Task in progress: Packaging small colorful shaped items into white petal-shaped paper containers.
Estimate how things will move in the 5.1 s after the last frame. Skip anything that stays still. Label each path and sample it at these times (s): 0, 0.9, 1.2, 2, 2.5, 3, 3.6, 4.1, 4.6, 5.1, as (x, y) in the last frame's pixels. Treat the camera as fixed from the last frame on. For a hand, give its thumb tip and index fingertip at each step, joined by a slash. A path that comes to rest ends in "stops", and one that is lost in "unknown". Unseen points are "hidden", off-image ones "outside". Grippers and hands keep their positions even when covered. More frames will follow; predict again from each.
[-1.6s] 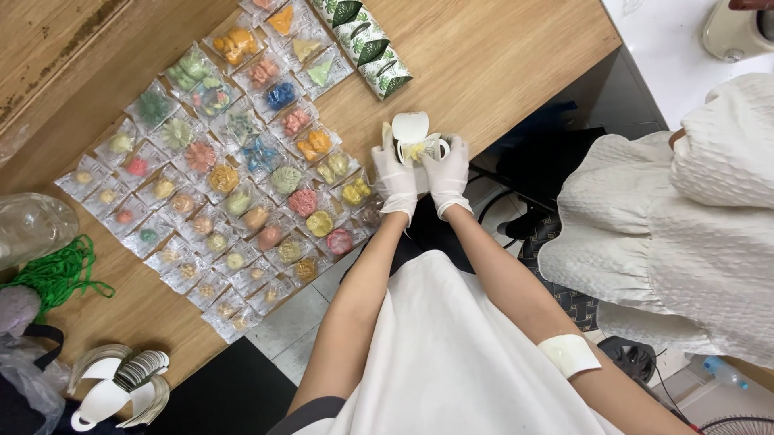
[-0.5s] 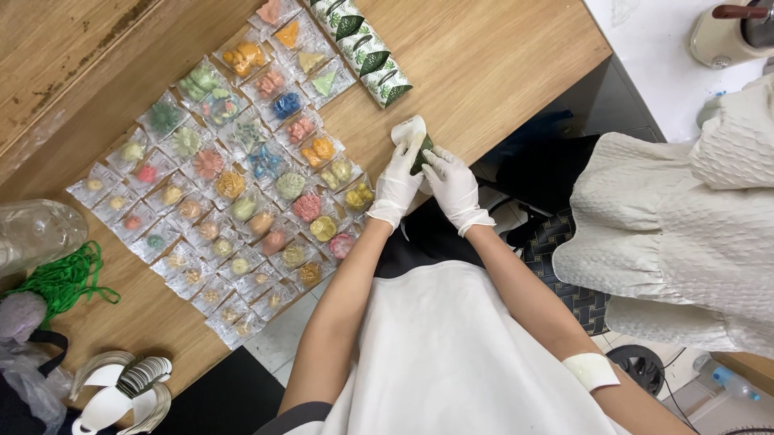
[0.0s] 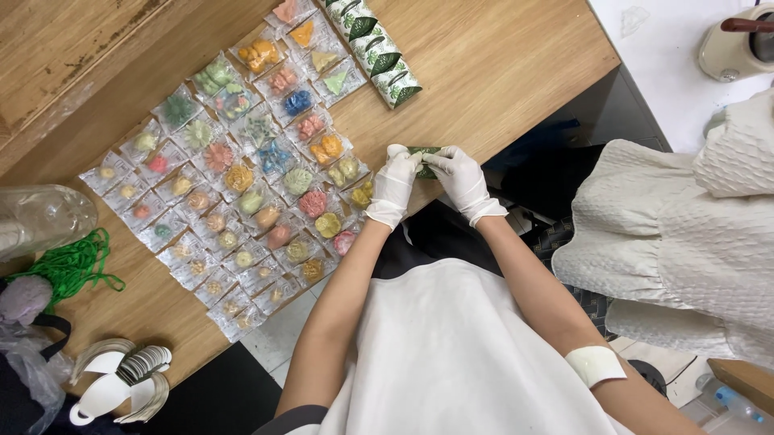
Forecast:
left hand: (419, 166)/(421, 155) (398, 177)/(381, 134) (410, 177)/(409, 140) (422, 175)/(418, 139) (422, 162)/(424, 155) (408, 157)/(411, 134) (398, 177)/(377, 153) (412, 168)/(396, 136) (413, 162)/(401, 140) (418, 160)/(418, 149)
right hand: (429, 166)/(426, 157) (428, 161)/(427, 150) (430, 162)/(427, 152) (437, 160)/(436, 153) (437, 158)/(440, 147) (424, 163)/(423, 132) (436, 153)/(436, 142) (428, 158)/(429, 148) stops

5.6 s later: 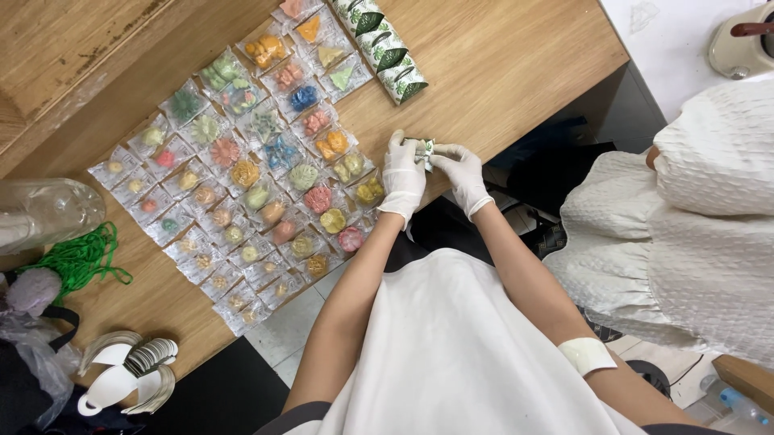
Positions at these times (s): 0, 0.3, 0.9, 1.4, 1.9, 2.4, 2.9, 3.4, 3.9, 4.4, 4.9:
green-and-white petal-shaped paper container: (423, 153) (414, 160) (426, 125) (404, 148) (425, 128) (420, 131) (431, 118) stops
green-and-white petal-shaped paper container: (112, 385) (112, 385) (112, 385) (112, 385) (112, 385) (112, 385) (112, 385) (97, 388) (70, 410) (359, 203) (451, 193)
left hand: (422, 163)/(419, 142) (417, 171)/(389, 148) (395, 185)/(373, 169) (360, 220)/(339, 210) (285, 266)/(268, 261) (281, 283)/(264, 276) (238, 298)/(223, 302) (139, 358)/(105, 374) (85, 412)/(79, 413) (370, 243)/(371, 224) (436, 216)/(431, 182)
right hand: (431, 158)/(433, 148) (426, 164)/(425, 154) (438, 120)/(434, 113) (428, 136)/(426, 113) (411, 150)/(450, 107) (408, 154)/(441, 110) (427, 140)/(465, 92) (427, 149)/(456, 96) (413, 151)/(437, 104) (421, 160)/(417, 152) (469, 185)/(470, 171)

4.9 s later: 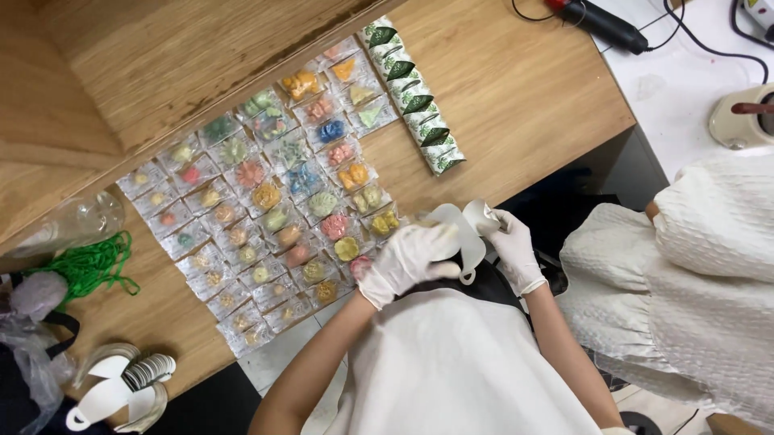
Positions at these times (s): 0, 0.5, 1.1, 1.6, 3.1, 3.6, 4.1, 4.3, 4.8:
green-and-white petal-shaped paper container: (462, 234) (490, 221) (473, 227) (465, 215) (461, 210) (457, 206) (457, 206) (457, 204) (455, 211)
light green triangular item in clear packet: (370, 116) (370, 116) (381, 121) (366, 155) (462, 201) (453, 200) (454, 204) (455, 204) (448, 207)
left hand: (448, 258)/(446, 225) (384, 136)/(369, 100) (384, 135)/(363, 113) (376, 161)/(363, 157) (450, 249)/(430, 243) (465, 247)/(450, 247) (461, 239)/(458, 251) (453, 238)/(452, 248) (435, 227)/(430, 230)
right hand: (479, 228)/(480, 214) (515, 226)/(516, 218) (500, 230)/(500, 225) (487, 219)/(488, 218) (462, 208)/(470, 199) (451, 205)/(466, 196) (458, 204)/(485, 180) (474, 180)/(498, 151) (464, 199)/(478, 186)

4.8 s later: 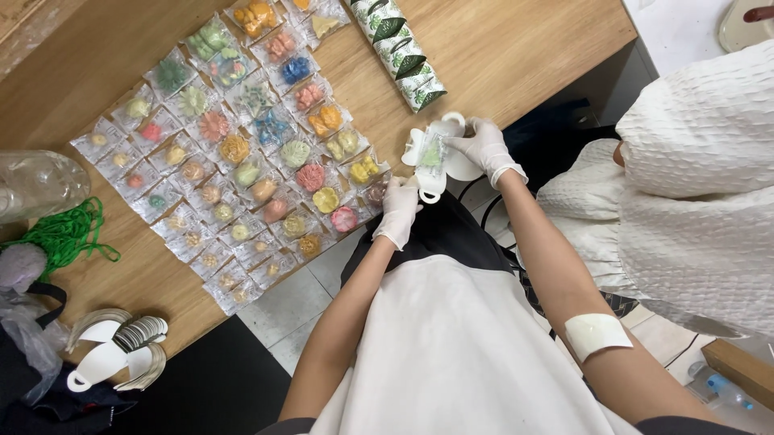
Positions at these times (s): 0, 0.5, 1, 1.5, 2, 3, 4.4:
green-and-white petal-shaped paper container: (437, 156) (433, 152) (431, 152) (433, 153) (432, 154) (425, 136) (434, 151)
left hand: (419, 176)/(415, 180) (430, 158)/(427, 130) (425, 150)/(426, 138) (423, 166)/(407, 139) (414, 173)/(392, 162) (436, 151)/(427, 140) (424, 164)/(424, 128)
right hand: (446, 142)/(462, 126) (450, 146)/(458, 142) (441, 149)/(457, 139) (433, 153)/(459, 142) (433, 152)/(467, 141) (440, 154)/(437, 136) (443, 155)/(445, 147)

